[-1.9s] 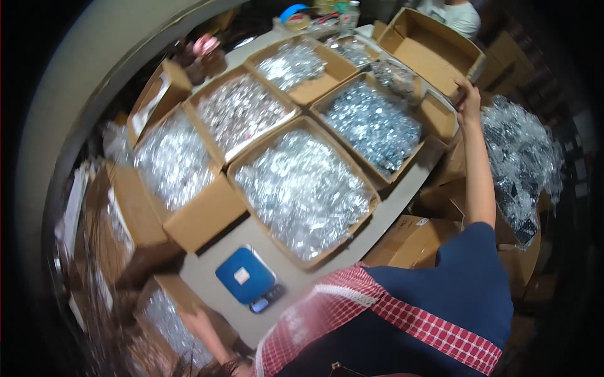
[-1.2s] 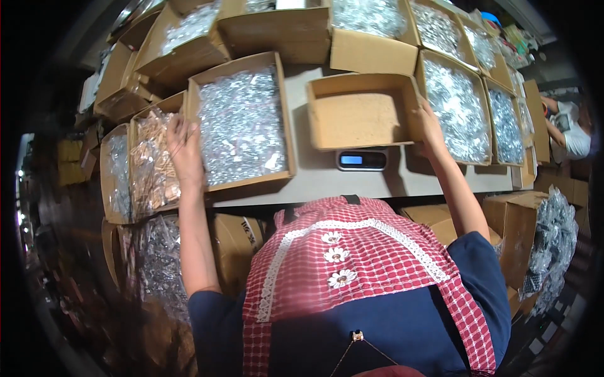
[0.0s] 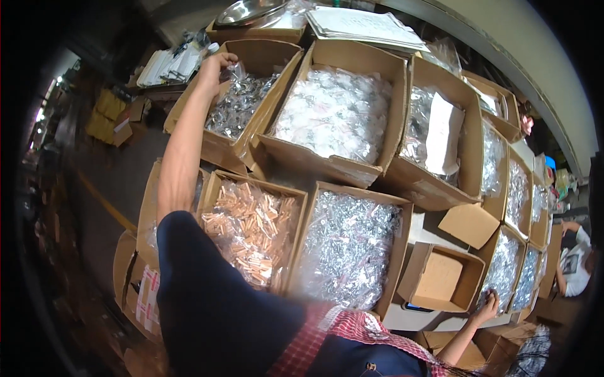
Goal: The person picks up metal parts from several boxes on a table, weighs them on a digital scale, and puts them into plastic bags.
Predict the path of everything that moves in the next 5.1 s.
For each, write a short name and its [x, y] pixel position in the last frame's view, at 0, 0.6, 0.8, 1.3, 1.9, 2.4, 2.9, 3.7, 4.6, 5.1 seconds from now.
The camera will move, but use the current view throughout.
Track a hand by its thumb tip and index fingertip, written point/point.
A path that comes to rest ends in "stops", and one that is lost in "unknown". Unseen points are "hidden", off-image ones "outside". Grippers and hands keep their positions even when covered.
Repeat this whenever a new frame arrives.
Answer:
small bags of rings and white fittings: [236, 74] [352, 80] [383, 64] [408, 99] [449, 263] [446, 289] stops
small bags of silver screws: hidden hidden hidden hidden hidden hidden [493, 188] [504, 225] [489, 261] [422, 282]
left hand: [227, 58]/[236, 56] [356, 72]/[353, 74] [392, 49]/[392, 55] [424, 97]/[424, 96] [471, 277]/[467, 276] [482, 181]/[482, 175] [513, 192]/[512, 188] [526, 219]/[525, 225] [513, 257]/[509, 255] [443, 280]/[441, 266]
right hand: [493, 295]/[493, 290] [489, 299]/[491, 293] [488, 299]/[490, 294] [487, 299]/[490, 294] [488, 298]/[489, 293] [505, 293]/[508, 285] [517, 198]/[519, 194] [535, 201]/[537, 196] [520, 280]/[522, 274] [541, 254]/[540, 254]

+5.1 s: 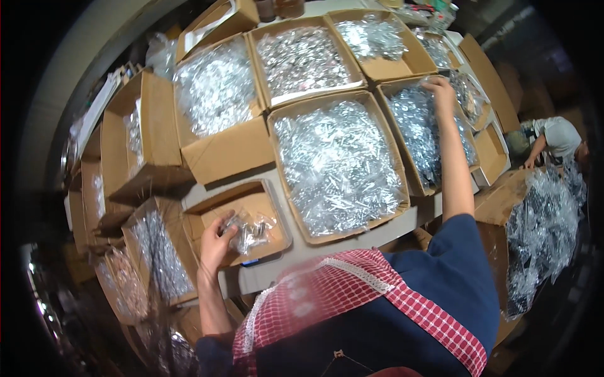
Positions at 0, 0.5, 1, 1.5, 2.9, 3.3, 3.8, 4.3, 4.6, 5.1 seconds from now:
small bags of silver screws: [242, 236] [240, 218] [240, 218] hidden hidden hidden hidden hidden hidden hidden
small bags of bluish metal parts: [429, 94] [381, 135] [288, 177] [237, 206] hidden hidden hidden hidden hidden hidden
small bags of dowels and screws: hidden hidden hidden hidden [111, 264] [119, 286] [118, 289] [112, 287] [200, 225] hidden
left hand: [236, 227]/[232, 214] [217, 223]/[208, 208] [159, 233]/[151, 221] [159, 212]/[153, 210] [105, 267]/[106, 264] [114, 283]/[118, 284] [112, 287]/[113, 282] [108, 278]/[113, 285] [187, 219]/[197, 222] [228, 341]/[225, 336]
right hand: [427, 85]/[427, 85] [366, 140]/[366, 124] [263, 199]/[266, 187] [309, 178]/[308, 168] [342, 169]/[343, 160] [347, 156]/[350, 149] [345, 162]/[349, 156] [334, 168]/[335, 166] [318, 173]/[319, 167] [320, 181]/[315, 167]

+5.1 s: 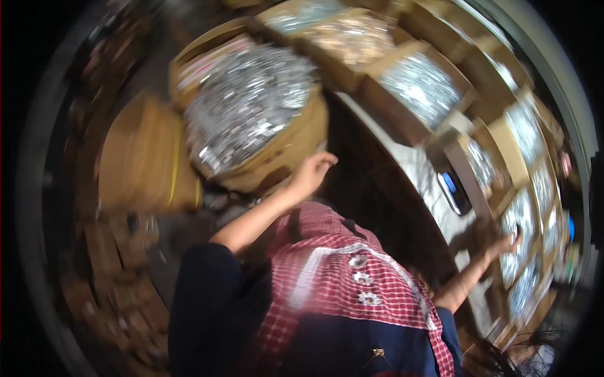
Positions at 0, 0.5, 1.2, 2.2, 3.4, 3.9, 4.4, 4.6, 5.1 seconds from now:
clear bags of metal hinges: hidden hidden hidden hidden [123, 133] [197, 145] [390, 194] [447, 208] [488, 167]
left hand: [327, 165]/[333, 161] [154, 220]/[153, 215] [162, 161]/[161, 160] [167, 142]/[170, 148] [116, 126]/[116, 126] [159, 103]/[170, 107] [389, 165]/[390, 172] [451, 178]/[445, 184] [471, 106]/[473, 102]
right hand: [514, 231]/[520, 226] [334, 142]/[324, 135] [223, 132]/[233, 106] [217, 130]/[227, 106] [225, 121]/[226, 108] [248, 182]/[222, 160] [394, 210]/[395, 193] [467, 223]/[460, 206] [517, 225]/[522, 225]

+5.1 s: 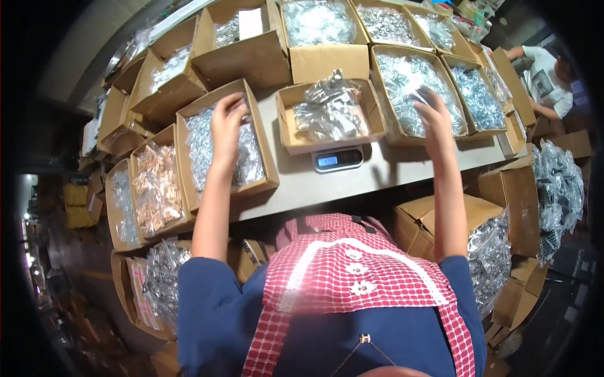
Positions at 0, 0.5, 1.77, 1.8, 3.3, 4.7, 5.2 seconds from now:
small cardboard tray box: [330, 115] [330, 115] [320, 146] [329, 143] [506, 113] hidden hidden
small cardboard tray box: hidden hidden hidden hidden hidden [392, 60] [315, 141]
left hand: [244, 105]/[242, 96] [219, 138]/[219, 130] [266, 152]/[261, 129] [266, 146]/[259, 120] [217, 177]/[206, 179] [215, 177]/[202, 171] [121, 197]/[116, 191]
right hand: [420, 103]/[421, 89] [422, 143]/[418, 133] [386, 152]/[370, 150] [395, 150]/[371, 149] [500, 63]/[520, 68] [453, 60]/[442, 59] [372, 131]/[370, 111]

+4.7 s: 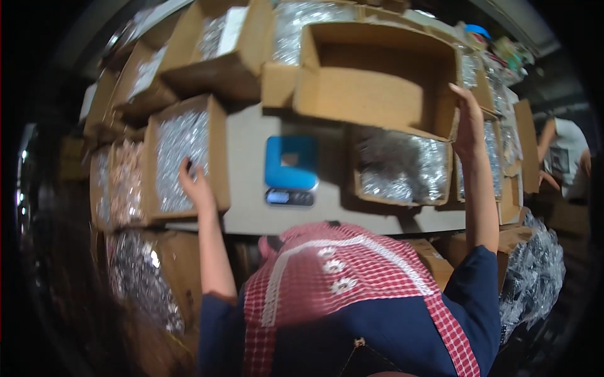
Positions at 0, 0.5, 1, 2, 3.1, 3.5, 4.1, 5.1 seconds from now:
small cardboard tray box: [379, 80] [294, 146] [292, 152] stops
small bags of rings and white fittings: hidden hidden hidden [136, 47] [183, 29] [210, 22] [284, 164] [284, 164]
left hand: [198, 166]/[187, 159] [110, 179]/[106, 172] [125, 82]/[121, 74] [137, 38]/[144, 31] [225, 23]/[228, 18] [214, 19]/[218, 21] [322, 91]/[321, 95] [289, 66]/[291, 63]
right hand: [454, 86]/[443, 82] [356, 142]/[359, 120] [419, 168]/[422, 162] [415, 186]/[416, 176] [396, 180]/[396, 171] [393, 178]/[393, 169] [381, 173]/[379, 164] [379, 69]/[377, 55]

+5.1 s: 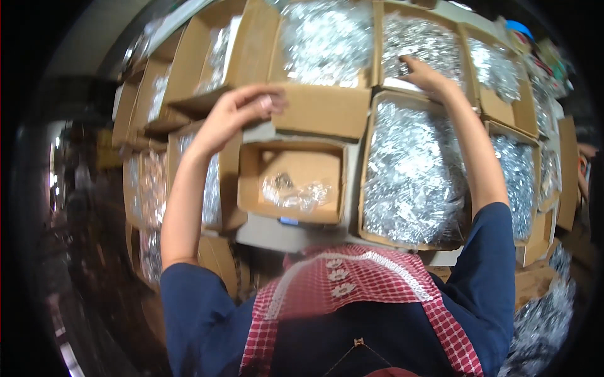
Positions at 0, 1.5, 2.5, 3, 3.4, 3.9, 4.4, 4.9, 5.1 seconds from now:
small bags of bluish metal parts: hidden hidden hidden [526, 89] [506, 151] [518, 151] [445, 127] [401, 171] [311, 202]
left hand: [271, 103]/[280, 93] [220, 164]/[224, 159] [218, 167]/[222, 162] [212, 170]/[214, 167] [214, 165]/[215, 161] [215, 162]/[213, 157] [216, 163]/[202, 158] [220, 162]/[224, 157] [222, 159]/[226, 154]
right hand: [400, 78]/[399, 60] [351, 124]/[332, 113] [462, 46]/[458, 39] [532, 88]/[529, 84] [503, 149]/[506, 151] [524, 152]/[522, 145] [452, 129]/[440, 113] [390, 129]/[402, 147] [271, 177]/[293, 173]

